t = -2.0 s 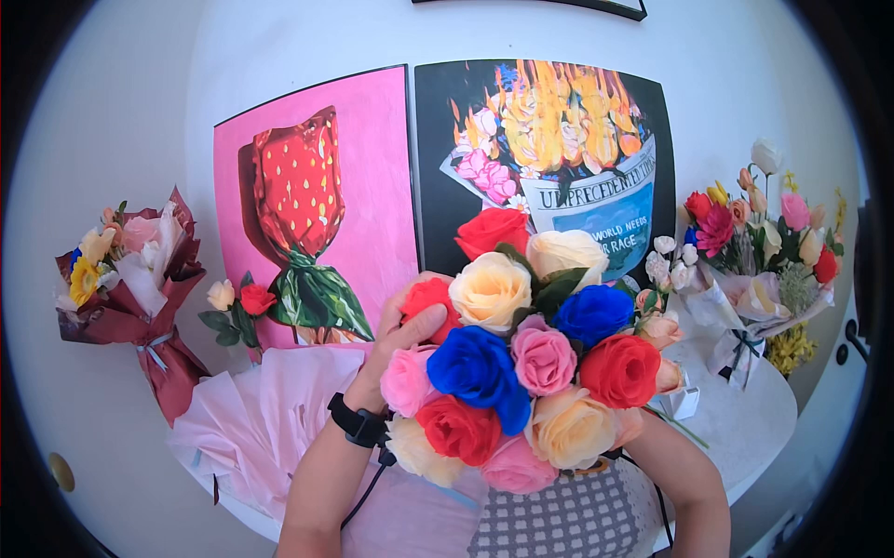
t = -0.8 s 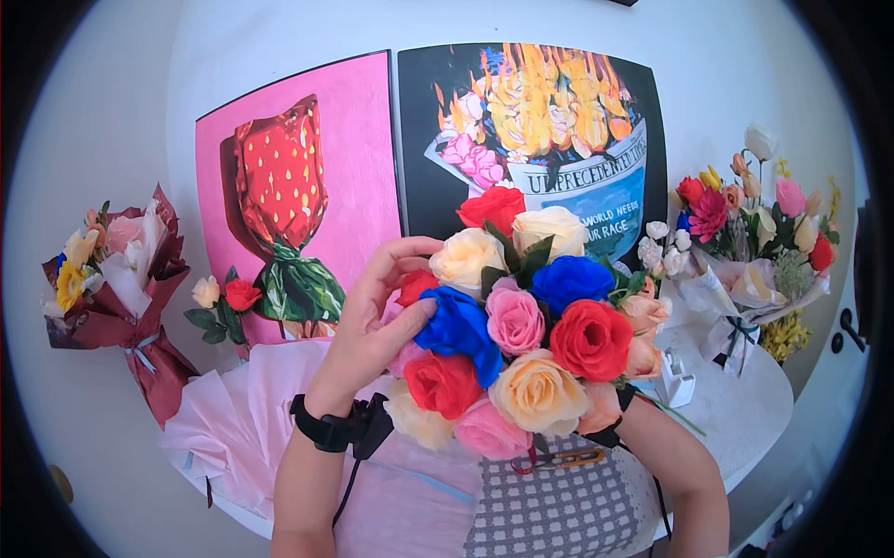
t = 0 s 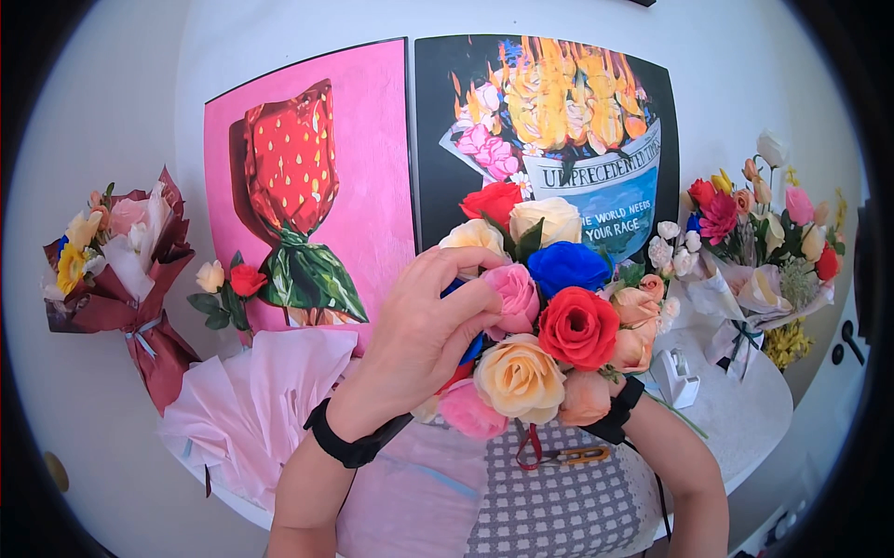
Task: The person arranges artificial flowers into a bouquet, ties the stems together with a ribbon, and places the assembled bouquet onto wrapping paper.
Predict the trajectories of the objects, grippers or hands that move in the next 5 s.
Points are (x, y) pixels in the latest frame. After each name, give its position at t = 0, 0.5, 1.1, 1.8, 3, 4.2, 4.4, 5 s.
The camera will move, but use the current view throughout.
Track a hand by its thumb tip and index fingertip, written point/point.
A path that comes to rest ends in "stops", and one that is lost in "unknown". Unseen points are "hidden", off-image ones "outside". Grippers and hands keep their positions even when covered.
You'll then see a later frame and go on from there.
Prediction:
bouquet of multicolored artificial roses: (528, 314) (536, 313) (569, 279) (565, 275) (450, 259) (439, 257) (428, 249) (441, 262)
left hand: (483, 315)/(488, 307) (491, 307)/(492, 298) (513, 343)/(517, 282) (485, 326)/(508, 252) (491, 315)/(507, 303) (490, 295)/(490, 310) (473, 288)/(479, 299) (478, 287)/(485, 279)

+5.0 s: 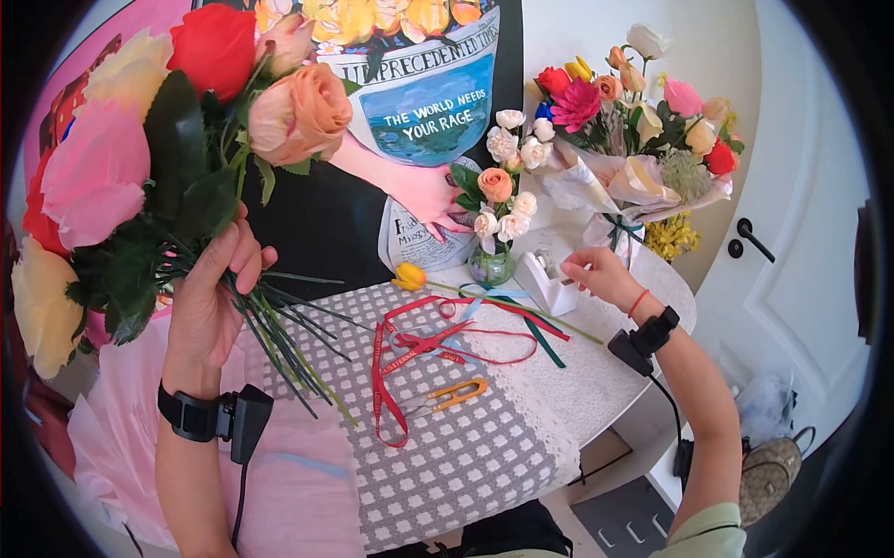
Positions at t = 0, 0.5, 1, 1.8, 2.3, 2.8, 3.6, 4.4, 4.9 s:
bouquet of multicolored artificial roses: (182, 202) (177, 200) (164, 207) (163, 204) (157, 203) (169, 203) (180, 204) stops
piece of clear tape: hidden hidden hidden (555, 273) (489, 346) (457, 279) (270, 248) (263, 246) (260, 246)
left hand: (230, 222)/(249, 208) (229, 221)/(249, 208) (218, 218)/(232, 219) (217, 213)/(234, 206) (220, 214)/(238, 214) (228, 220)/(241, 217) (238, 223)/(247, 246) (235, 228)/(250, 232) (230, 227)/(249, 228)
right hand: (563, 270)/(568, 276) (558, 278)/(567, 284) (560, 277)/(570, 274) (559, 276)/(570, 271) (505, 363)/(505, 355) (470, 289)/(485, 290) (271, 256)/(276, 259) (287, 245)/(290, 234) (282, 256)/(279, 242)

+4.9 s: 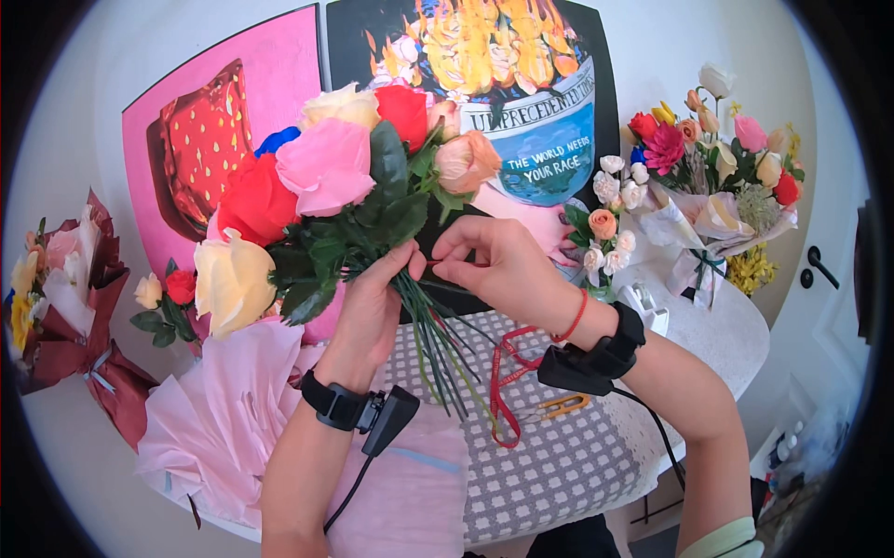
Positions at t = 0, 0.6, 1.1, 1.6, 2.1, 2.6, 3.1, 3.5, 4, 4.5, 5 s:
bouquet of multicolored artificial roses: (352, 223) (303, 239) (318, 224) (326, 216) (355, 220) (347, 226) (328, 239) (334, 236) (293, 254) (316, 259) (313, 258)
red ribbon: hidden (385, 295) (399, 280) (432, 307) (445, 297) (440, 291) (422, 290) (434, 294) (407, 287) (395, 294) (400, 290)
left hand: (404, 244)/(419, 247) (352, 218)/(369, 233) (370, 216)/(389, 235) (374, 220)/(381, 253) (397, 231)/(404, 265) (406, 235)/(416, 267) (392, 225)/(420, 220) (399, 226)/(426, 224) (350, 218)/(371, 206) (360, 225)/(392, 214) (365, 227)/(398, 217)
right hand: (446, 272)/(443, 260) (406, 401)/(387, 392) (495, 309)/(489, 315) (570, 273)/(557, 271) (596, 184)/(577, 183) (587, 164)/(564, 167) (524, 272)/(524, 262) (511, 358)/(510, 345) (479, 468)/(464, 448) (424, 291)/(418, 283) (429, 279)/(420, 281)

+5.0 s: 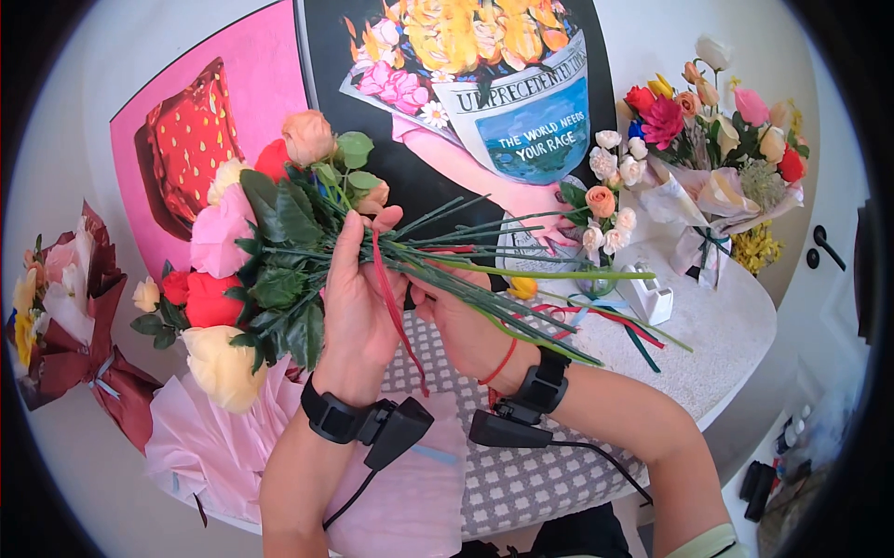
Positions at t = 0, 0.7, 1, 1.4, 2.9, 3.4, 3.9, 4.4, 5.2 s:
bouquet of multicolored artificial roses: (293, 251) (288, 246) (290, 247) (273, 245) (420, 224) (406, 223) (410, 224) (401, 229) (398, 230)
red ribbon: (384, 279) (384, 280) (378, 285) (368, 287) (486, 330) (486, 301) (483, 297) (477, 304) (467, 303)
left hand: (344, 215)/(380, 203) (340, 213)/(391, 220) (338, 216)/(371, 219) (325, 213)/(352, 208) (485, 284)/(516, 306) (465, 265)/(485, 281) (473, 262)/(508, 283) (475, 266)/(490, 286) (466, 258)/(490, 267)
right hand: (413, 266)/(406, 268) (429, 269)/(411, 280) (437, 269)/(431, 272) (416, 307)/(405, 313) (550, 239)/(544, 243) (611, 220)/(606, 234) (612, 192)/(601, 208) (531, 335)/(513, 317) (511, 294)/(503, 280)

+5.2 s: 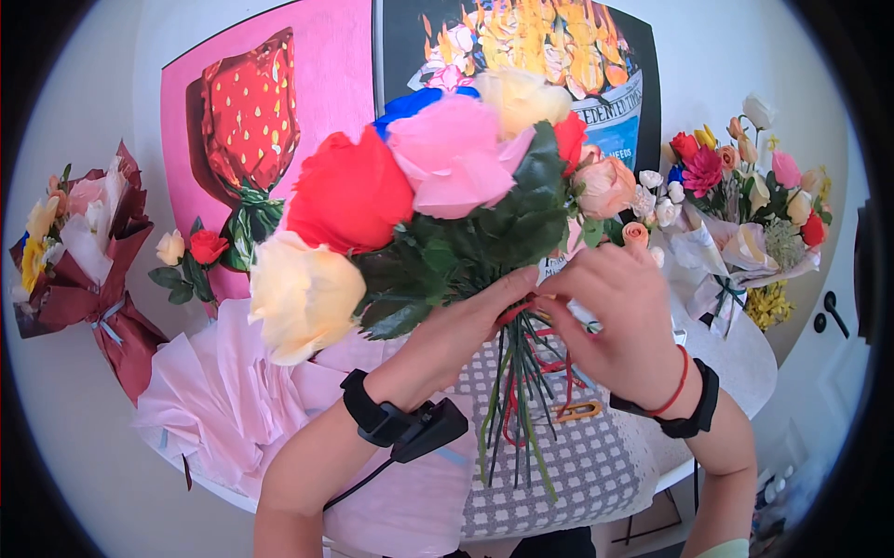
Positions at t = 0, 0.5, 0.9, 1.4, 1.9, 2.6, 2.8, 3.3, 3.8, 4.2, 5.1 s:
bouquet of multicolored artificial roses: (461, 230) (464, 223) (468, 225) (472, 227) (388, 246) (426, 221) (453, 226) (483, 227) (506, 239) (501, 244) (425, 251)
red ribbon: (517, 310) (533, 307) (547, 304) (552, 306) (502, 292) (510, 304) (512, 309) (532, 319) (560, 341) (553, 347) (528, 316)
left hand: (523, 268)/(538, 280) (519, 265)/(536, 298) (524, 261)/(540, 283) (536, 278)/(546, 295) (478, 248)/(490, 259) (503, 244)/(523, 282) (513, 248)/(530, 290) (529, 264)/(539, 308) (566, 303)/(581, 320) (561, 310)/(567, 331) (511, 261)/(544, 284)
right hand: (560, 307)/(558, 293) (570, 313)/(560, 302) (587, 287)/(571, 289) (649, 264)/(634, 277) (526, 379)/(522, 380) (570, 343)/(569, 319) (589, 329)/(588, 320) (626, 310)/(636, 305) (656, 301)/(647, 313) (666, 282)/(655, 307) (545, 407)/(558, 393)

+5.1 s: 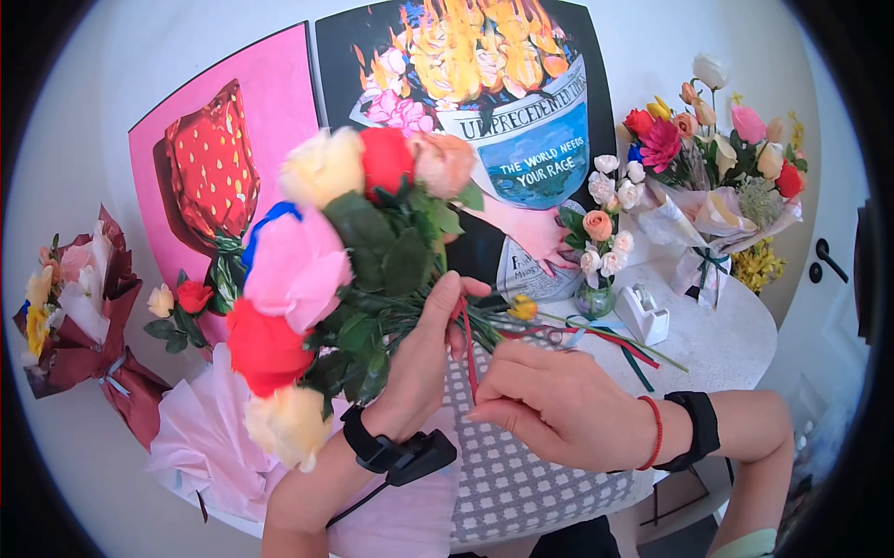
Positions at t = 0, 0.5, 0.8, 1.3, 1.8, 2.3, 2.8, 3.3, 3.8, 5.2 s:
bouquet of multicolored artificial roses: (370, 279) (358, 274) (394, 268) (415, 266) (466, 300) (450, 338) (431, 363) stops
red ribbon: (465, 328) (427, 311) (468, 329) (502, 344) (509, 347) (484, 382) (469, 406) (466, 408) (465, 407) (457, 399)
left hand: (446, 277)/(488, 293) (406, 266)/(431, 288) (453, 285)/(466, 323) (481, 302)/(504, 337) (509, 320)/(525, 345) (481, 362)/(491, 389) (454, 415)/(460, 434) (441, 424)/(448, 439) (453, 410)/(462, 427) (454, 399)/(455, 402)
right hand: (486, 414)/(498, 400) (479, 399)/(475, 388) (517, 320)/(520, 320) (575, 304)/(574, 312) (565, 301)/(562, 324) (493, 369)/(505, 376) (481, 395)/(491, 395) (484, 398)/(493, 394) (478, 396)/(488, 393) (468, 388)/(469, 385)

